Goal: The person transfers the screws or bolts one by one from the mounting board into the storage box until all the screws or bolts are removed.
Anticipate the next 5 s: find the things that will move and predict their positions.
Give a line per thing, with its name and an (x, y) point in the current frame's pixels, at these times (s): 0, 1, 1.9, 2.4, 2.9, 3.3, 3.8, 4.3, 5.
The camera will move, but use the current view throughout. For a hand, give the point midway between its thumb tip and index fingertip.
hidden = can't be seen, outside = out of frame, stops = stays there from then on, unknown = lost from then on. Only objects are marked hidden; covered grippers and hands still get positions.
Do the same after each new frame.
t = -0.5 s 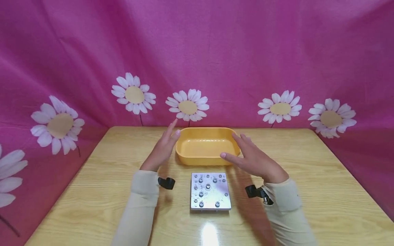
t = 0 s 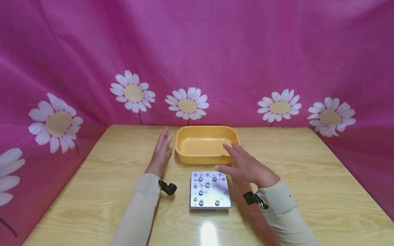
left hand: (173, 131) (180, 138) (180, 142) stops
right hand: (222, 154) (236, 143) (237, 145) (238, 145) (237, 145) (237, 144) (227, 172) (226, 177) (226, 177)

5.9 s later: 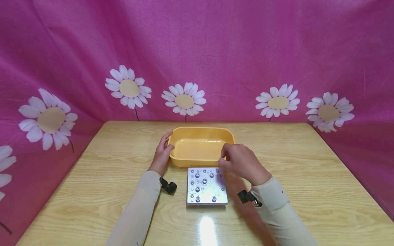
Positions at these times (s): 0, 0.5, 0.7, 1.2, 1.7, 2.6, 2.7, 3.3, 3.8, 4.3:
small silver screw: (220, 165) (212, 151) (212, 150) (212, 153) (207, 157) hidden hidden hidden hidden hidden
right hand: (224, 159) (217, 150) (217, 149) (215, 147) (216, 144) (223, 173) (223, 176) (226, 187) stops

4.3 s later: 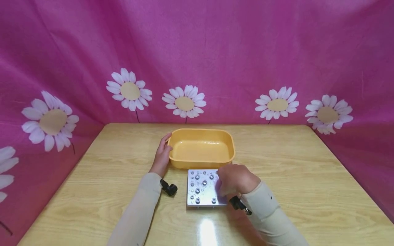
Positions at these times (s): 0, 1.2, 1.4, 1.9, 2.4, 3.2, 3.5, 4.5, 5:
small silver screw: (223, 189) (221, 183) (220, 181) (216, 173) (214, 159) (212, 149) (211, 150) hidden hidden
right hand: (224, 188) (223, 182) (222, 181) (218, 171) (218, 156) (213, 149) (212, 148) (212, 150) (216, 155)

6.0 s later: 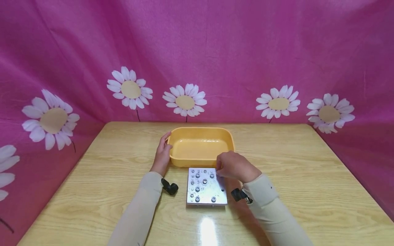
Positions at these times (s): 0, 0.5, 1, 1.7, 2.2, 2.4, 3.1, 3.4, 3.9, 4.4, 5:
small silver screw: (217, 172) (217, 171) (217, 170) (217, 170) (217, 170) (217, 169) (217, 168) (218, 166) (215, 165) (213, 158) (217, 153)
right hand: (220, 171) (221, 171) (221, 170) (220, 171) (219, 171) (219, 170) (220, 167) (220, 165) (218, 162) (217, 156) (220, 150)

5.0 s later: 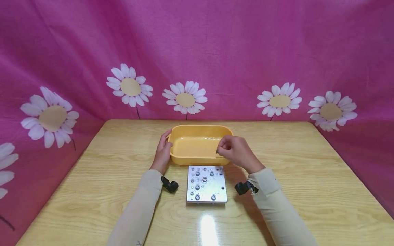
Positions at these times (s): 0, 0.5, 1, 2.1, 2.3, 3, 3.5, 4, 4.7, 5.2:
small silver screw: (217, 152) (215, 149) (209, 155) hidden hidden hidden hidden hidden hidden hidden
right hand: (221, 149) (217, 149) (214, 149) (213, 153) (211, 155) (196, 181) (195, 189) stops

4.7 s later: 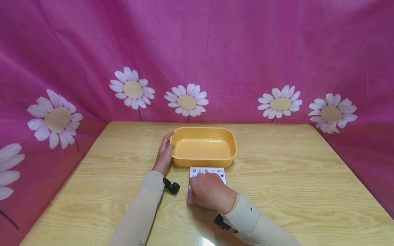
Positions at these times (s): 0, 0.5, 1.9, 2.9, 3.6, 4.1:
small silver screw: (193, 193) (193, 194) (192, 192) (192, 186) (196, 176) (204, 158)
right hand: (198, 188) (198, 190) (195, 189) (195, 185) (201, 173) (208, 158)

